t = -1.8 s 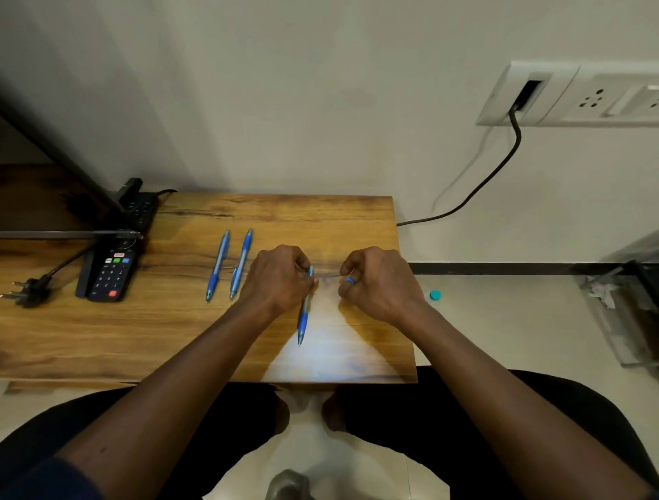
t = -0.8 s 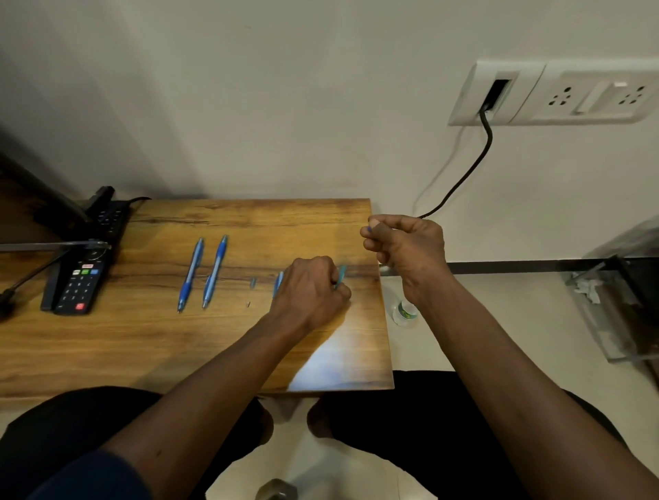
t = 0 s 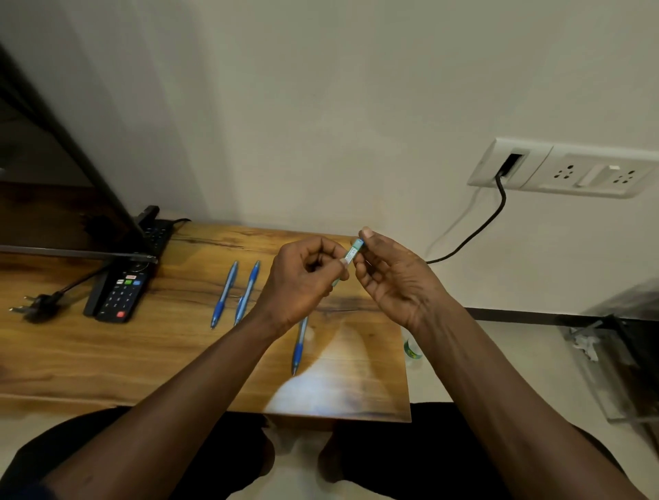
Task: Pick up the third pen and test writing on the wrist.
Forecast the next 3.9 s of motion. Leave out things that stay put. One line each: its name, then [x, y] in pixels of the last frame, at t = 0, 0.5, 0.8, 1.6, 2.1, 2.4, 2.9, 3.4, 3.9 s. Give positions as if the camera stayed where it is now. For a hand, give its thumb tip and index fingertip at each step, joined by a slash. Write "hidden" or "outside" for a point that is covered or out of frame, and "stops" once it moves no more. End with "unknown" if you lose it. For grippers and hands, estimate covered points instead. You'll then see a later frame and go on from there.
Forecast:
teal pencil lead case: [349, 257] [331, 252] [319, 251] [311, 242] [298, 267] [305, 280] [320, 293] [324, 295] [323, 298]
small blue lead case cap: [360, 240] [340, 236] [328, 236] [323, 225] [330, 270] hidden hidden hidden hidden
left hand: [339, 262]/[346, 261] [326, 259]/[329, 255] [315, 256]/[317, 255] [303, 251]/[309, 246] [297, 268]/[295, 264] [302, 278]/[296, 287] [277, 344]/[274, 343] [283, 346]/[275, 350] [275, 348]/[271, 344]
right hand: [360, 234]/[358, 238] [340, 225]/[338, 230] [331, 226]/[329, 229] [327, 229]/[323, 225] [317, 254]/[306, 259] [306, 271]/[309, 276] [322, 285]/[322, 287] stops

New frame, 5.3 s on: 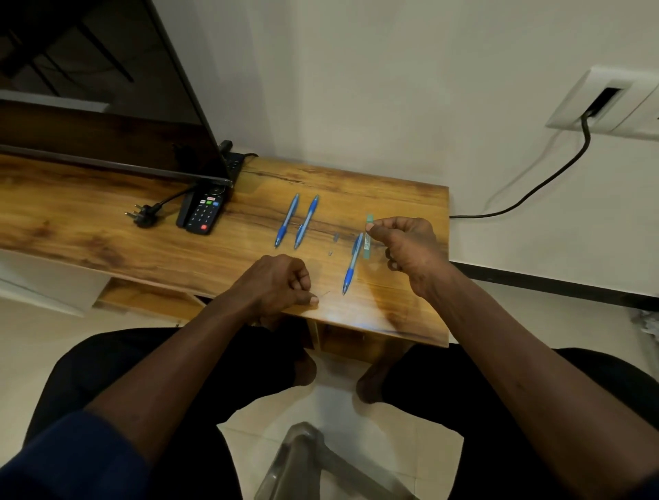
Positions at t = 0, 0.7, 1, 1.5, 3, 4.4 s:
teal pencil lead case: [368, 237] [355, 237] [357, 236] [362, 230] [338, 188] [352, 189]
small blue lead case cap: hidden hidden hidden hidden [378, 202] [393, 203]
left hand: [316, 304]/[307, 290] [287, 335]/[301, 307] [288, 330]/[298, 311] [298, 323]/[303, 310] [326, 174]/[330, 172] [341, 179]/[343, 179]
right hand: [369, 226]/[369, 230] [356, 230]/[355, 234] [358, 227]/[358, 231] [362, 219]/[363, 223] [341, 191]/[341, 188] [355, 191]/[354, 188]

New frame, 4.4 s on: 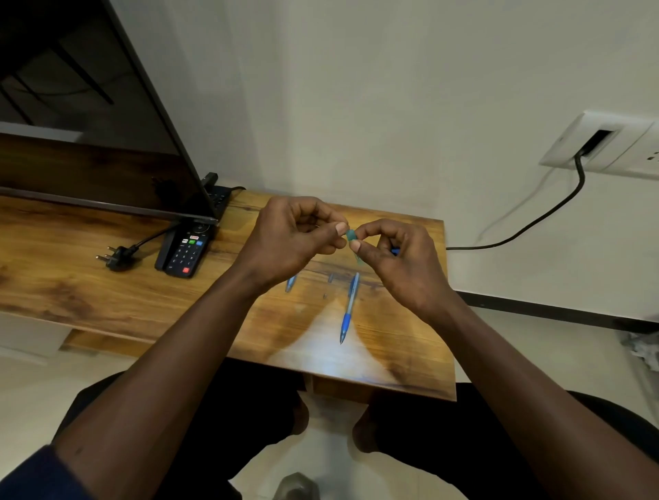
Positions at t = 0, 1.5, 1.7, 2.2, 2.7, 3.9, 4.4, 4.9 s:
teal pencil lead case: [351, 236] [382, 240] [381, 244] [390, 258] [396, 244] [363, 249] [360, 257] [357, 257]
small blue lead case cap: [395, 250] hidden hidden hidden hidden hidden [377, 233] [375, 236]
left hand: [340, 226]/[341, 225] [369, 240]/[370, 231] [369, 241]/[372, 233] [379, 257]/[391, 249] [388, 247]/[394, 238] [363, 240]/[365, 232] [368, 243]/[370, 232] [367, 242]/[371, 235]
right hand: [354, 238]/[353, 235] [376, 238]/[375, 248] [377, 242]/[374, 251] [383, 253]/[383, 266] [394, 253]/[385, 260] [383, 232]/[385, 223] [380, 237]/[381, 227] [381, 237]/[377, 228]

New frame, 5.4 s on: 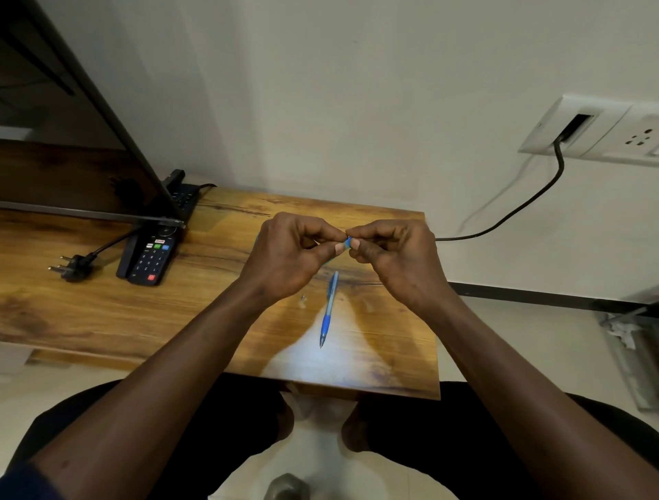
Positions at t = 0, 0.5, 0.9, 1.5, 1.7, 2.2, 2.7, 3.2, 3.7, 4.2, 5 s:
blue mechanical pencil: [328, 308] [328, 308] [328, 308] [328, 308] [328, 308] [328, 308] [332, 309] [331, 308] [326, 280] [334, 260] [331, 246]
teal pencil lead case: [345, 246] [336, 263] [379, 278] [403, 315] [393, 315] stops
small blue lead case cap: [348, 242] [351, 233] hidden hidden hidden [392, 290] [392, 290] [392, 290] hidden hidden hidden
left hand: [340, 244]/[347, 239] [346, 241]/[346, 236] [354, 246]/[353, 246] [355, 259]/[353, 260] [341, 252]/[337, 253] [310, 296]/[302, 287] [305, 295]/[301, 294] [300, 279]/[303, 277] [313, 227]/[314, 228] [319, 222]/[326, 218] [319, 218]/[323, 217]
right hand: [354, 242]/[349, 233] [356, 237]/[357, 232] [386, 253]/[385, 248] [395, 287]/[390, 285] [389, 264]/[385, 263] [319, 287]/[339, 277] [321, 293]/[337, 270] [319, 293]/[329, 274] [333, 268]/[330, 261] [331, 253]/[332, 242] [332, 252]/[329, 236]

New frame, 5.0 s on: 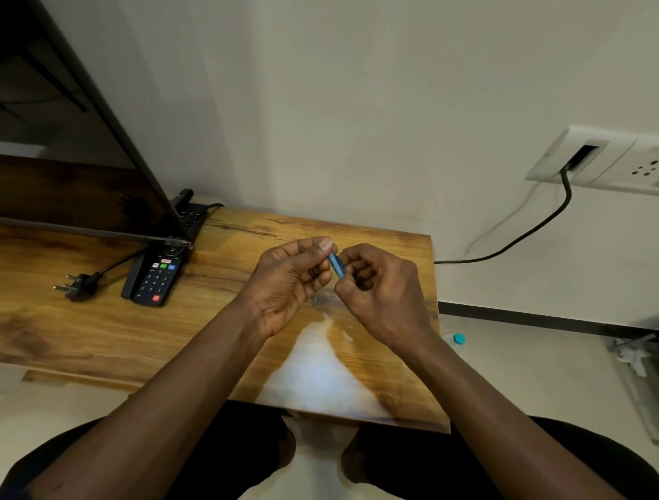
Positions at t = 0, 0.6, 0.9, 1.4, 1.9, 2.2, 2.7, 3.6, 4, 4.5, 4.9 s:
blue mechanical pencil: [341, 273] [342, 270] [341, 266] [341, 266] [342, 267] [343, 273] [358, 281] [367, 274] [357, 259] stops
small translucent blue pencil end cap: [314, 301] [314, 301] [314, 301] [314, 301] [314, 301] [314, 301] hidden hidden hidden hidden [341, 237]
tiny white pencil eraser: hidden hidden hidden [328, 249] [327, 245] [324, 241] [343, 243] [348, 240] [341, 241] [339, 239] hidden
left hand: [329, 245]/[332, 243] [329, 251]/[333, 248] [321, 253]/[329, 246] [320, 251]/[326, 244] [327, 253]/[328, 244] [327, 250]/[326, 237] [325, 286]/[316, 286] [327, 231]/[329, 229] [332, 229]/[332, 230] [331, 228]/[333, 232] [333, 229]/[335, 234]
right hand: [341, 278]/[338, 262] [350, 270]/[342, 254] [350, 268]/[340, 249] [352, 268]/[341, 249] [350, 266]/[338, 252] [333, 268]/[336, 250] [345, 270]/[348, 257] [355, 264]/[356, 252] [354, 262]/[352, 246] stops

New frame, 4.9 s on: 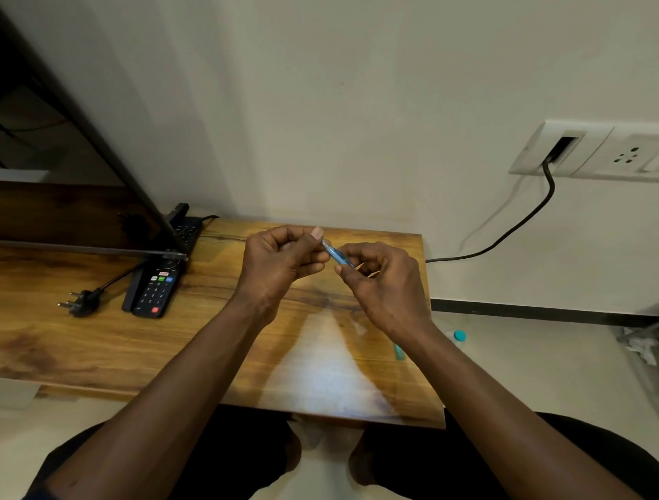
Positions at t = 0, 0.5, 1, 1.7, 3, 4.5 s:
blue mechanical pencil: [342, 260] [342, 256] [344, 254] [402, 218] [422, 211] [433, 212]
small translucent blue pencil end cap: [322, 241] [329, 245] [334, 245] [446, 181] [477, 181] [492, 183]
left hand: [317, 234]/[320, 239] [323, 237]/[325, 240] [330, 237]/[334, 241] [361, 287]/[367, 266] [378, 246]/[382, 238] [381, 249]/[379, 231]
right hand: [341, 262]/[337, 247] [340, 258]/[337, 244] [339, 260]/[340, 252] [447, 174]/[429, 208] [475, 172]/[459, 200] [486, 174]/[470, 201]

